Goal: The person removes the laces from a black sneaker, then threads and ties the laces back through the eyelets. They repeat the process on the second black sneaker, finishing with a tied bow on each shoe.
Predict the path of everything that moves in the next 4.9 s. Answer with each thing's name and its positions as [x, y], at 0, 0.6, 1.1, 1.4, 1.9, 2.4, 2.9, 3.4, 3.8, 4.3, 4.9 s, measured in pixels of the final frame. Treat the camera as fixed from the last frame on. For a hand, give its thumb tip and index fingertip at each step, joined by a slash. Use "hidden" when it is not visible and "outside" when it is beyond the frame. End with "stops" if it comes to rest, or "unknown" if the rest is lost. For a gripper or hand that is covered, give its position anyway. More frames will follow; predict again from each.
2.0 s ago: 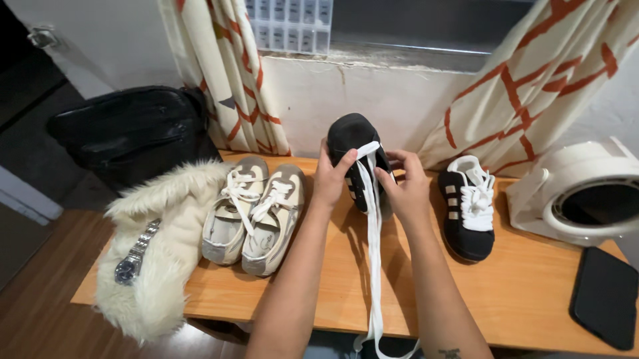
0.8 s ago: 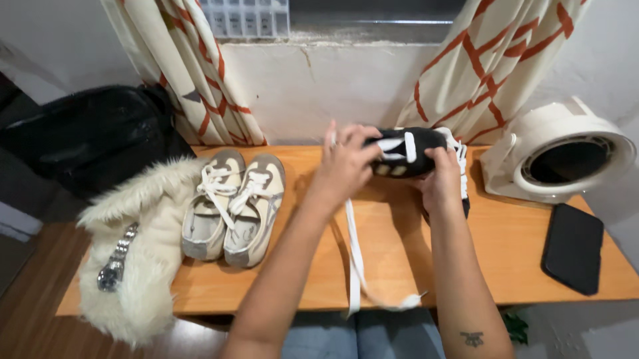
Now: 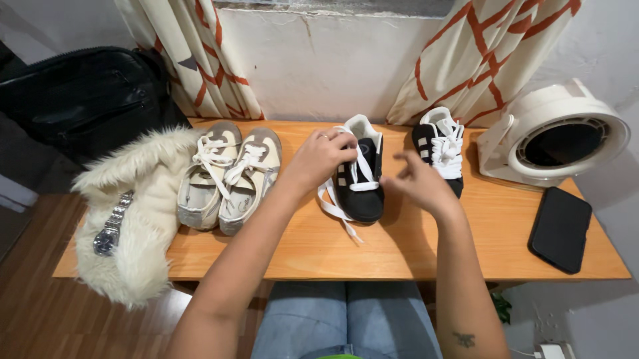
white flat shoelace: [349, 179] [357, 170] [358, 150] [352, 157] [362, 154] [362, 159] [368, 169] [367, 176] stops
left hand: [344, 159]/[350, 159] [356, 173]/[350, 162] [364, 172]/[359, 170] [374, 163]/[366, 146] [365, 132]/[369, 127] [343, 121]/[349, 120] [293, 88]/[299, 82] [329, 136]/[314, 141] [355, 166]/[347, 167] [357, 168]/[349, 168] [365, 175]/[352, 174]
right hand: [380, 182]/[396, 159] [359, 152]/[366, 148] [369, 125]/[368, 131] [340, 130]/[343, 138] [374, 135]/[374, 143] [393, 111]/[387, 120] [492, 76]/[477, 79] [450, 116]/[477, 91] [384, 160]/[388, 164] [390, 162]/[394, 165] [386, 163]/[385, 161]

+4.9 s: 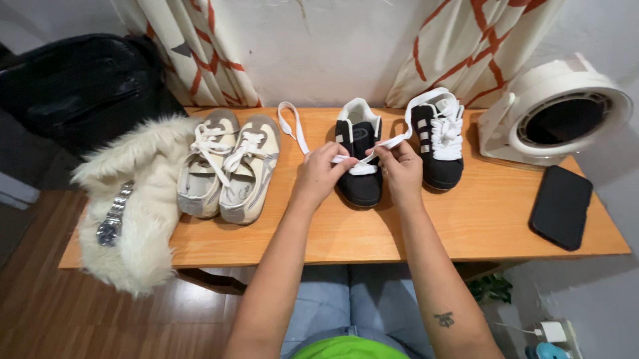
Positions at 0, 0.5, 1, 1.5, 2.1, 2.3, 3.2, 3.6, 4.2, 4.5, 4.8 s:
white flat shoelace: [362, 163] [364, 165] [363, 163] [358, 164] [363, 153] [364, 148] [384, 148] [374, 155] [359, 191] [341, 194] [342, 189]
left hand: [357, 160]/[345, 159] [358, 161]/[347, 163] [355, 155]/[345, 158] [351, 154]/[344, 159] [339, 143]/[342, 155] [311, 135]/[319, 148] [238, 80]/[244, 79] [221, 43]/[216, 34] [325, 98]/[333, 106] [329, 116]/[330, 121] [338, 127]/[338, 132]
right hand: [379, 147]/[378, 145] [394, 139]/[388, 149] [395, 139]/[390, 148] [362, 154]/[368, 155] [388, 140]/[381, 148] [401, 138]/[395, 148] [430, 136]/[422, 166] [417, 143]/[414, 176] [359, 141]/[378, 138] [344, 136]/[359, 137] [347, 126]/[360, 133]

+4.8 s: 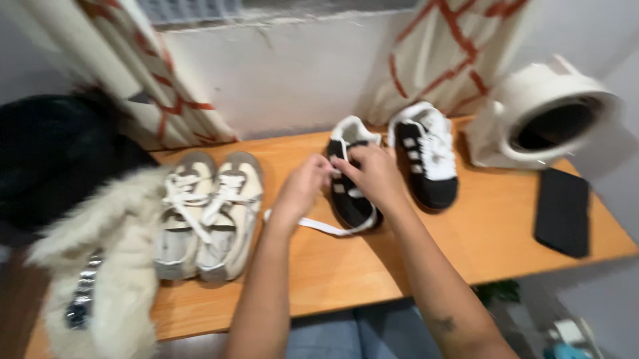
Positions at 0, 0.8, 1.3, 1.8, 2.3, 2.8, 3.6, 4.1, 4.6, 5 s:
white flat shoelace: [339, 230] [359, 204] [359, 204] [359, 201] [359, 201] [359, 202] [352, 199] stops
left hand: [328, 165]/[328, 170] [337, 190]/[333, 191] [341, 191]/[335, 191] [347, 190]/[339, 189] [347, 192]/[339, 187] [347, 190]/[340, 191] [341, 165]/[343, 159] [337, 183]/[353, 174] [334, 182]/[339, 175] [331, 182]/[337, 177]
right hand: [337, 162]/[350, 168] [357, 188]/[354, 176] [357, 192]/[354, 181] [359, 193]/[356, 184] [359, 192]/[357, 186] [357, 195]/[355, 183] [360, 194]/[362, 189] [358, 197]/[359, 189] [351, 193]/[357, 186] [353, 190]/[358, 187]

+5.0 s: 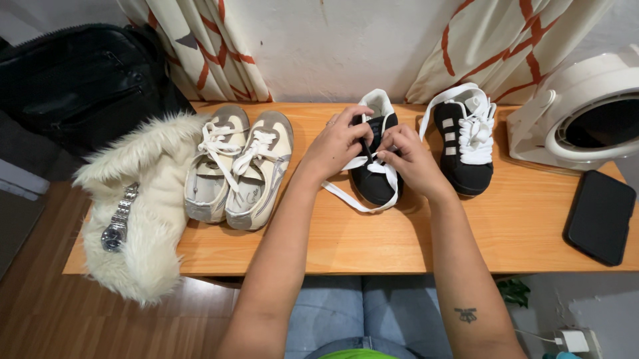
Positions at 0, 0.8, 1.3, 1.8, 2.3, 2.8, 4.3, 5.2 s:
left hand: [358, 146]/[365, 141] [358, 146]/[364, 141] [358, 146]/[363, 142] [358, 146]/[364, 142] [356, 145]/[362, 142] [348, 151]/[332, 166] [371, 135]/[361, 106] [364, 134]/[358, 107]
right hand: [379, 156]/[384, 154] [375, 158]/[381, 156] [387, 148]/[391, 152] [371, 159]/[378, 156] [387, 141]/[383, 145] [386, 142]/[384, 148] [370, 148]/[377, 145] [392, 134]/[389, 137]

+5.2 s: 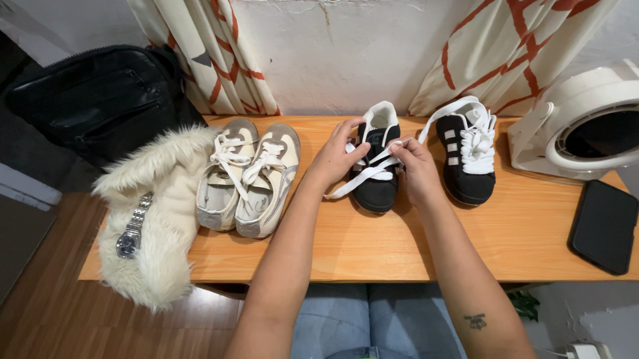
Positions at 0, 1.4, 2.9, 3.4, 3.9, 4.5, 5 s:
left hand: [368, 146]/[362, 121] [368, 146]/[364, 120] [369, 150]/[357, 143] [369, 150]/[358, 139] [369, 150]/[359, 140] stops
right hand: [395, 146]/[393, 149] [387, 151]/[388, 151] [380, 153]/[384, 144] [389, 146]/[392, 138] [373, 161]/[378, 156] [379, 153]/[383, 151] [390, 145]/[392, 146]

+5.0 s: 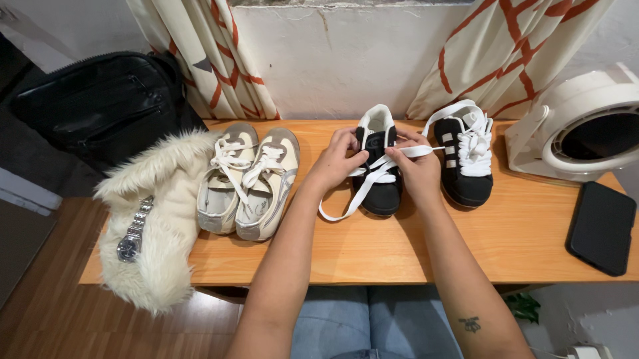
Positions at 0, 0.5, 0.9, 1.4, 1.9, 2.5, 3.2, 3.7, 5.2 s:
right hand: [388, 150]/[390, 150] [377, 168]/[391, 129] [383, 159]/[391, 130] [392, 152]/[391, 151] [380, 166]/[382, 154] [389, 153]/[389, 137] [378, 167]/[380, 156] [383, 161]/[384, 153] [394, 150]/[392, 143]

